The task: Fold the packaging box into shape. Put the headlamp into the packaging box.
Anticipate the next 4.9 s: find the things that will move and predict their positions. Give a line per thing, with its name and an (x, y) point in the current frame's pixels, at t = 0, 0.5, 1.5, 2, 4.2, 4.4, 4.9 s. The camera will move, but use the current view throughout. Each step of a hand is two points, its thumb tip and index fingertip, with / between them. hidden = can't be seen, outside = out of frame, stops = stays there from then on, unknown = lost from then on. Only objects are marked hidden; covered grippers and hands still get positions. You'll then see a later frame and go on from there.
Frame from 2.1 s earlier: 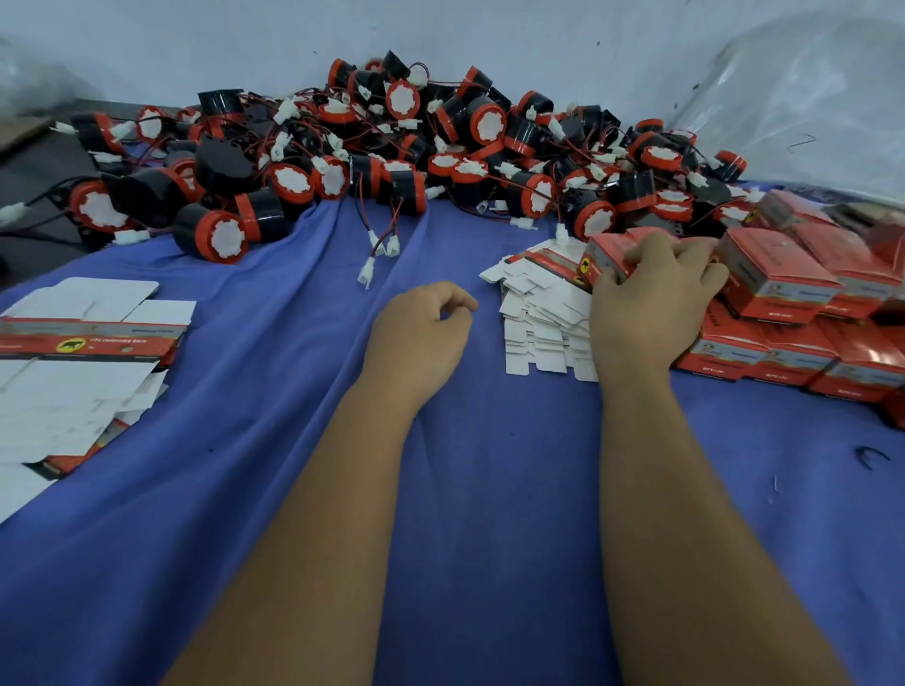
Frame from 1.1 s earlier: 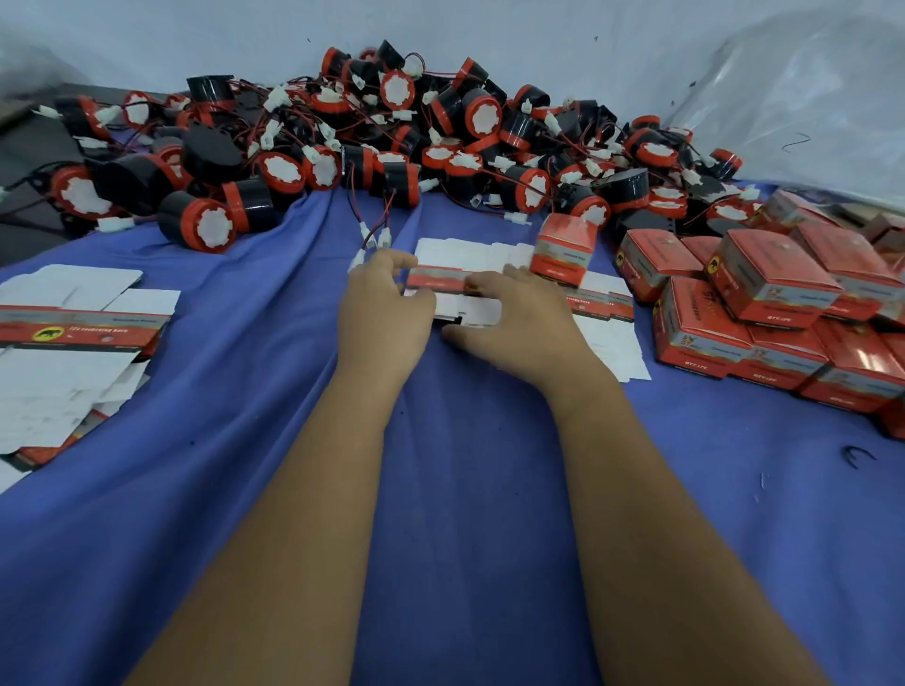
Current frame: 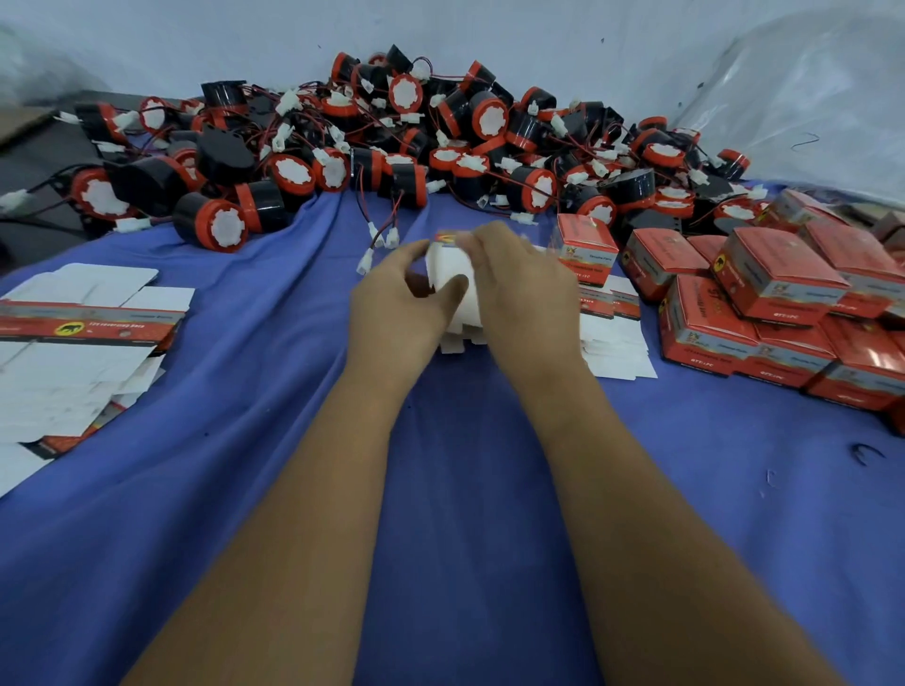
red and white packaging box: (452, 279) (433, 256) (464, 264) (456, 263) (279, 218) (308, 210) (397, 212)
black and red wired headlamp: (407, 185) (407, 185) (407, 185) (407, 185) (396, 188) (400, 228) (429, 294)
left hand: (448, 268)/(428, 231) (366, 267)/(392, 200) (417, 203)/(457, 211) (415, 240)/(429, 185) (284, 221)/(263, 252) (289, 214)/(283, 235) (369, 200)/(381, 218)
right hand: (473, 256)/(477, 258) (467, 292)/(467, 186) (477, 241)/(475, 234) (470, 236)/(453, 207) (403, 231)/(396, 245) (533, 239)/(531, 224) (511, 270)/(487, 236)

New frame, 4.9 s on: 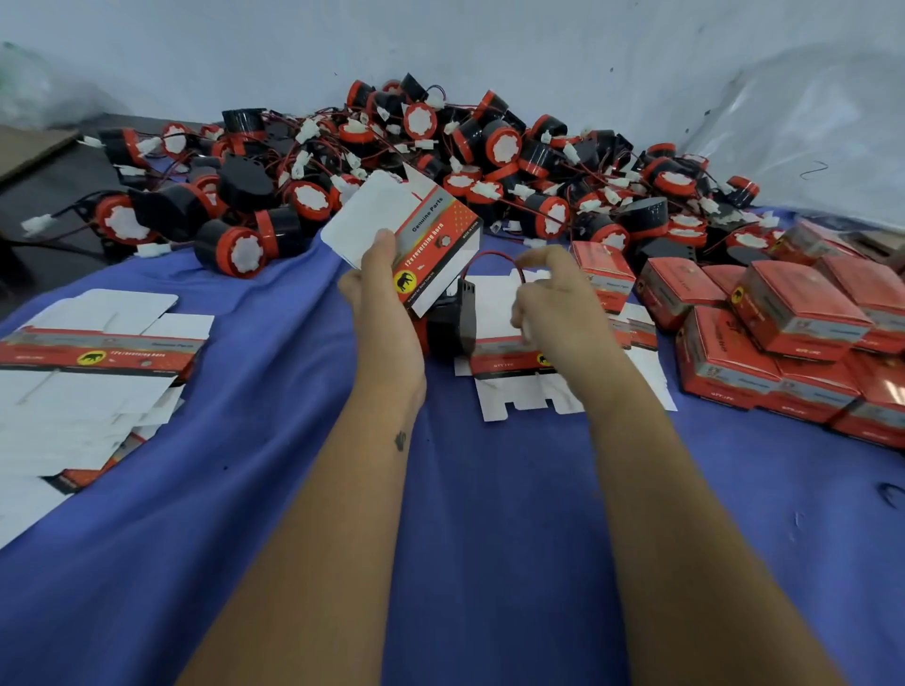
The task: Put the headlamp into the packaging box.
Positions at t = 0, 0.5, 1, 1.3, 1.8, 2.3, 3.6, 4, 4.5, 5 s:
red and white packaging box: (417, 243) (430, 236) (384, 226) (427, 231) (381, 231) (450, 270) (461, 306) (464, 311) stops
black and red wired headlamp: (447, 324) (456, 335) (436, 310) (454, 322) (502, 287) (498, 264) (449, 305) (451, 309) (441, 303) (444, 305)
left hand: (391, 234)/(399, 247) (397, 233)/(418, 244) (353, 234)/(376, 246) (419, 238)/(383, 234) (387, 234)/(351, 251) (486, 315)/(440, 262) (486, 298)/(441, 243) (469, 308)/(453, 258) (470, 278)/(445, 261) (455, 292)/(452, 265)
right hand: (529, 301)/(506, 267) (443, 311)/(487, 283) (471, 295)/(494, 271) (456, 326)/(468, 288) (473, 307)/(501, 278) (478, 294)/(506, 232) (492, 273)/(486, 297) (490, 285)/(499, 292) (482, 311)/(490, 331) (490, 289)/(496, 279)

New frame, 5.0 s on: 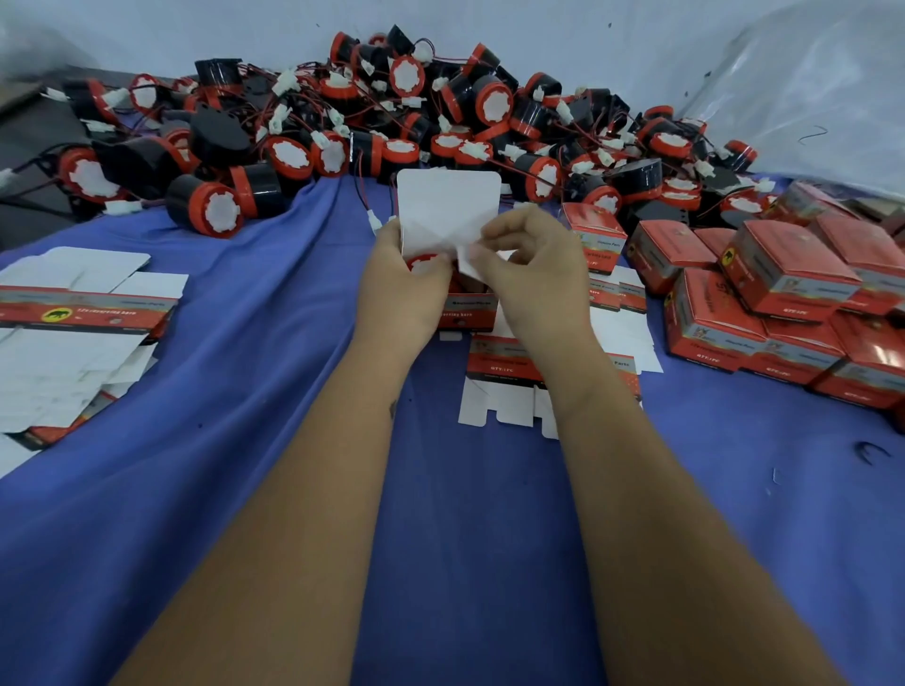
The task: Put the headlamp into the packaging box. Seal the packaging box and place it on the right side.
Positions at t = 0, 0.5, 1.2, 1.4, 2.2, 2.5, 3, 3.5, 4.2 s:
red and white packaging box: (452, 276) (455, 280) (464, 274) (466, 273) (466, 273) (470, 273) (478, 264) (538, 211) (538, 211)
red and white packaging box: (518, 365) (518, 365) (518, 365) (518, 365) (518, 365) (518, 365) (518, 365) (518, 365) (532, 347)
flat unfolded red and white carton: hidden hidden hidden hidden hidden hidden (551, 247) (551, 247) (486, 266)
left hand: (439, 251)/(436, 222) (422, 259)/(434, 224) (439, 253)/(441, 218) (449, 278)/(474, 234) (438, 263)/(440, 231) (448, 283)/(467, 241) (435, 262)/(460, 228) (489, 294)/(489, 273) (476, 273)/(477, 246)
right hand: (475, 247)/(481, 236) (461, 253)/(489, 196) (487, 258)/(473, 241) (473, 277)/(472, 235) (479, 254)/(474, 237) (496, 273)/(476, 258) (462, 300)/(473, 259) (550, 231)/(546, 211) (515, 257)/(508, 240)

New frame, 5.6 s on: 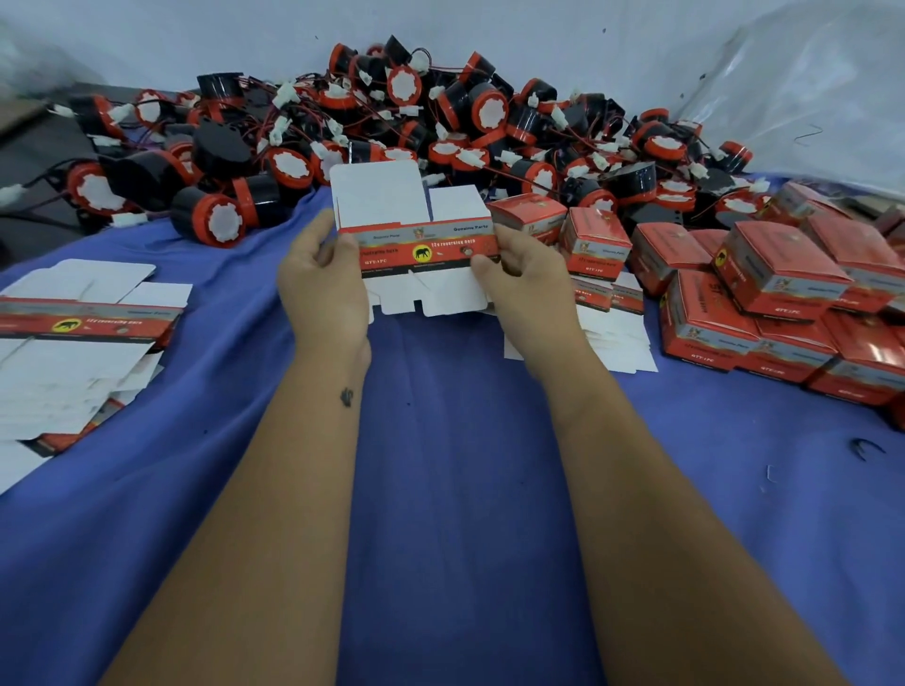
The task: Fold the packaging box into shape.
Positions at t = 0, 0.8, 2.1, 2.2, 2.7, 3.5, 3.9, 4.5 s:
red and white packaging box: (417, 243) (414, 254) (454, 263) (458, 270) (472, 278) (459, 286) (459, 285) (471, 270)
left hand: (346, 239)/(342, 205) (366, 217)/(372, 178) (408, 224)/(421, 213) (423, 230)/(439, 209) (426, 248)/(447, 194) (432, 242)/(447, 244) (439, 265)/(447, 215) (428, 232)/(456, 214)
right hand: (478, 257)/(467, 230) (430, 324)/(440, 216) (482, 230)/(469, 213) (483, 242)/(471, 225) (522, 205)/(467, 208) (481, 253)/(471, 244) (475, 272)/(473, 232) (517, 201)/(486, 214)

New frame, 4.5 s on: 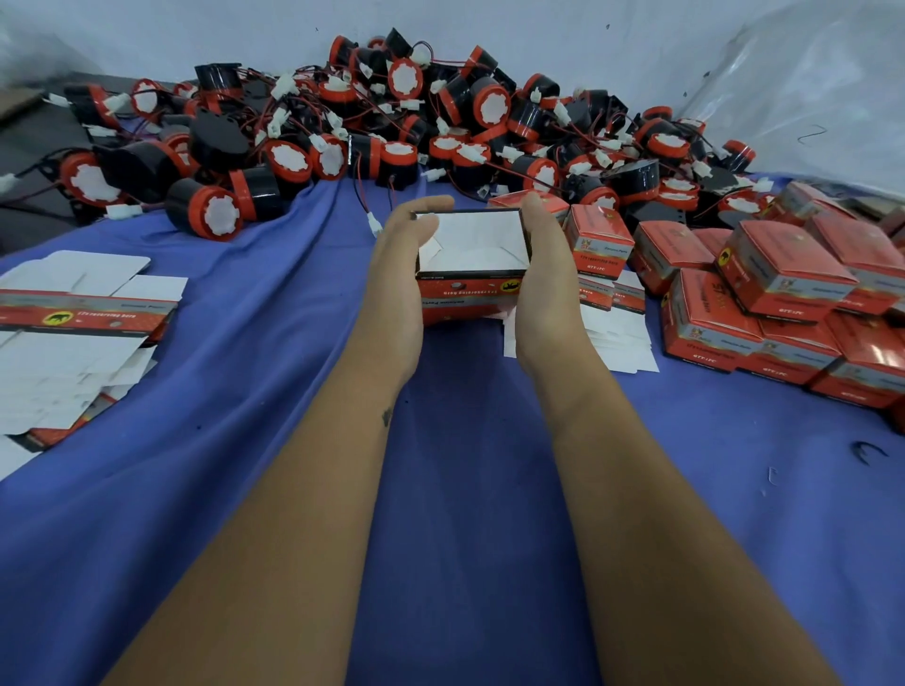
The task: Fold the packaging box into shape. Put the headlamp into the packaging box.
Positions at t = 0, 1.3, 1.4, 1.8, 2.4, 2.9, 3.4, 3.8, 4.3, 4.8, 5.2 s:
red and white packaging box: (472, 266) (526, 203) (573, 188) (534, 200) (490, 234) (479, 196) (471, 222) (475, 215) (457, 215) (479, 241) (472, 255)
black and red wired headlamp: (399, 164) (399, 164) (399, 164) (399, 164) (396, 173) (356, 292) (388, 268) (407, 222) (497, 225) (542, 196) (549, 204)
flat unfolded red and white carton: (590, 290) (472, 228) (461, 222) (439, 186) stops
left hand: (428, 227)/(456, 209) (376, 259)/(391, 245) (386, 270)/(403, 265) (380, 213)/(393, 190) (370, 205)/(374, 236) (495, 241)/(488, 252) (420, 272)/(392, 243) (446, 238)/(375, 156) (442, 255)/(436, 133) (471, 285)/(478, 274) (459, 241)/(410, 183)
right hand: (519, 197)/(487, 209) (582, 217)/(573, 196) (604, 200)/(578, 179) (512, 257)/(544, 200) (498, 277)/(505, 237) (462, 246)/(462, 208) (478, 250)/(484, 252) (470, 231)/(480, 193) (452, 243)/(488, 187) (515, 197)/(538, 177) (527, 202)/(537, 188)

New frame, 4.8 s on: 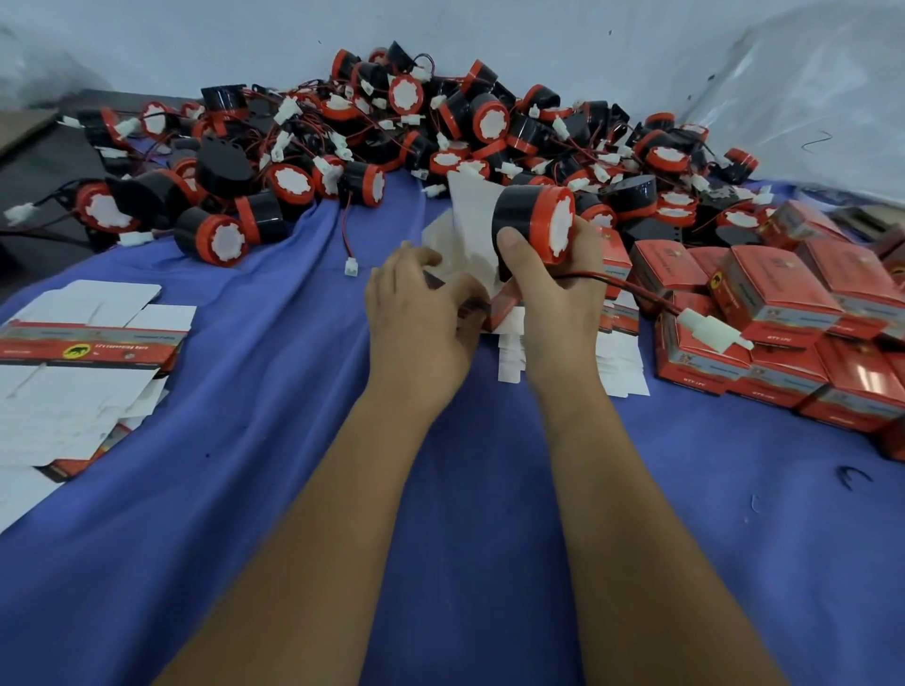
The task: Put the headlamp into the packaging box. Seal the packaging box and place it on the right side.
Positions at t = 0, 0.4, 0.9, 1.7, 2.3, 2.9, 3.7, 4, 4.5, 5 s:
red and white packaging box: (474, 269) (466, 285) (451, 295) (440, 290) (452, 287) (453, 305) (445, 303) (444, 306) (439, 314) (442, 304)
black and red wired headlamp: (534, 225) (542, 230) (462, 275) (432, 294) (434, 291) (441, 306) (429, 303) hidden hidden hidden
left hand: (466, 311)/(472, 301) (453, 272)/(406, 216) (408, 252)/(443, 262) (424, 264)/(428, 248) (461, 289)/(435, 251) (436, 298)/(444, 268) (402, 257)/(452, 250) (422, 298)/(436, 243) (412, 300)/(431, 287) (409, 291)/(426, 261)
right hand: (505, 235)/(528, 211) (516, 238)/(529, 219) (432, 310)/(456, 249) (450, 289)/(447, 275) (544, 202)/(474, 241) (484, 276)/(483, 254) (455, 287)/(441, 259) (470, 291)/(519, 213) (488, 310)/(442, 286) (438, 322)/(447, 270)

